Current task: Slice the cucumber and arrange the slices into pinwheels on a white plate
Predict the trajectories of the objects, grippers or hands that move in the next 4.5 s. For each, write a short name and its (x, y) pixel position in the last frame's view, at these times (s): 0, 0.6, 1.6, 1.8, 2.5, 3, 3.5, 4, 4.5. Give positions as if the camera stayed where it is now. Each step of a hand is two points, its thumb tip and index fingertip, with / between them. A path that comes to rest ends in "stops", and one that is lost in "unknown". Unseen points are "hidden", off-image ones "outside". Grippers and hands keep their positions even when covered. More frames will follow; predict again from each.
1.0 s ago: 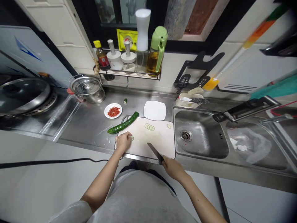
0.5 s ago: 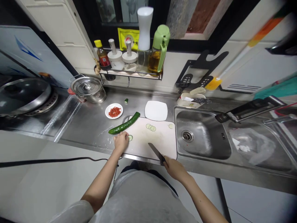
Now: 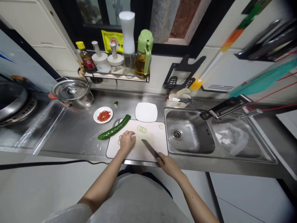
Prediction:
kitchen knife with black handle: (155, 153) (162, 150) (146, 151) (145, 150) (144, 151) (144, 150) (144, 151) (149, 154) (151, 157)
thin cucumber slice: (140, 128) (141, 128) (133, 140) stops
left hand: (134, 136)/(134, 134) (144, 130)/(146, 129) (130, 139)/(132, 137) (130, 140)/(132, 137) (131, 140)/(133, 137) stops
right hand: (158, 159)/(158, 157) (164, 155)/(164, 153) (151, 155)/(149, 153) (149, 154)/(148, 153) (149, 155)/(147, 153) (150, 154)/(147, 152) (152, 158)/(148, 154) (158, 163)/(153, 158) (157, 163)/(154, 160)

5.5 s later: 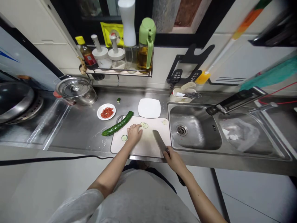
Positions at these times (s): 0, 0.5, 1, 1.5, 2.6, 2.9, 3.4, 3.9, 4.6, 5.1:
kitchen knife with black handle: (163, 147) (165, 149) (157, 148) (150, 146) (149, 145) (149, 146) (153, 150) stops
thin cucumber slice: (142, 125) (144, 125) (139, 136) (138, 136) (138, 135) (138, 136) (138, 136) (138, 136) (125, 137) (125, 137)
left hand: (141, 129)/(141, 126) (144, 126)/(146, 126) (137, 134)/(138, 133) (134, 134)/(137, 133) (134, 134)/(137, 134) (134, 134)/(137, 133) (136, 135)/(136, 133) (138, 136)/(138, 136) (122, 137)/(123, 136) (122, 137)/(123, 137)
right hand: (165, 152)/(165, 148) (168, 154)/(167, 151) (160, 151)/(160, 150) (153, 149)/(153, 148) (154, 149)/(152, 148) (155, 150)/(152, 147) (161, 156)/(157, 152) (160, 157)/(158, 156) stops

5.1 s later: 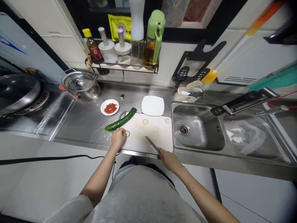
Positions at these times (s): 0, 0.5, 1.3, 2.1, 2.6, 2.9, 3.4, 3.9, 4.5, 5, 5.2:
kitchen knife with black handle: (155, 147) (164, 146) (159, 144) (148, 142) (149, 142) (148, 142) (147, 140) (148, 141) (149, 143) (163, 147) (172, 142)
thin cucumber slice: (145, 121) (146, 122) (140, 132) (138, 131) (138, 131) (138, 131) (137, 130) (138, 131) (139, 131) stops
left hand: (125, 133)/(125, 132) (145, 123)/(145, 119) (138, 131)/(140, 129) (137, 132)/(139, 130) (137, 132)/(139, 130) stops
right hand: (161, 153)/(159, 152) (167, 150)/(167, 150) (162, 147)/(162, 146) (152, 146)/(152, 145) (152, 146)/(152, 145) (152, 146)/(152, 145) (154, 145)/(151, 144) (153, 147)/(150, 145) (156, 152)/(152, 148) (166, 151)/(165, 150) (172, 139)/(171, 142)

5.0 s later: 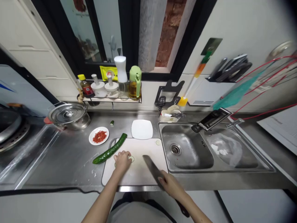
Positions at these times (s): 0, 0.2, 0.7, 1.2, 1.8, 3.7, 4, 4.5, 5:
kitchen knife with black handle: (157, 173) (165, 165) (164, 159) stops
white square plate: (142, 129) (142, 129) (142, 129) (142, 129) (143, 129) (145, 129) (145, 145) (142, 161) (142, 160)
thin cucumber slice: (132, 159) (132, 159) (133, 159) (132, 160) (128, 162) hidden hidden (117, 164) (117, 164)
left hand: (130, 159)/(130, 157) (130, 159)/(131, 157) (133, 159)/(133, 160) (132, 159)/(130, 161) (129, 160)/(126, 162) (137, 132)/(135, 130) (134, 149)/(132, 144) (130, 163)/(128, 158) (130, 163)/(127, 158)
right hand: (160, 177)/(159, 177) (164, 162)/(163, 165) (164, 158)/(167, 158) (164, 155)/(167, 155) (153, 129)/(154, 127) unknown

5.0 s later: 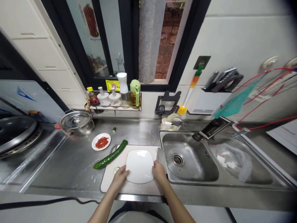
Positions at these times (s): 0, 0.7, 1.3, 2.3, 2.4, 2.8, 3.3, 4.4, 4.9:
thin cucumber slice: (116, 170) (116, 170) (116, 169) (135, 167) (135, 165) (136, 164) (136, 161) (137, 153) (137, 152)
left hand: (129, 169)/(127, 164) (127, 171)/(126, 164) (114, 172)/(113, 168) (137, 167)/(134, 166) (136, 165)/(132, 166) (135, 161)/(137, 167) (138, 163)/(136, 162) (137, 155)/(136, 152) (136, 154)/(137, 150)
right hand: (156, 167)/(153, 165) (153, 166)/(152, 164) (153, 166)/(153, 162) (137, 166)/(135, 167) (139, 164)/(137, 166) (139, 164)/(137, 165) (139, 165)/(139, 166) (140, 154)/(139, 155) (140, 154)/(140, 153)

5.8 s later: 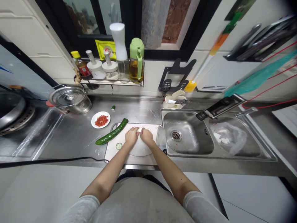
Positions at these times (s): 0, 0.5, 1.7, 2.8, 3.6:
thin cucumber slice: (119, 146) (119, 146) (118, 145) (133, 149) (137, 139)
left hand: (138, 132)/(139, 129) (138, 132)/(139, 129) (117, 147)/(117, 145) (133, 149)/(132, 148) (136, 139)/(136, 137)
right hand: (142, 132)/(142, 132) (142, 133)/(141, 132) (158, 145)/(157, 144) (135, 148)/(133, 148) (138, 139)/(137, 140)

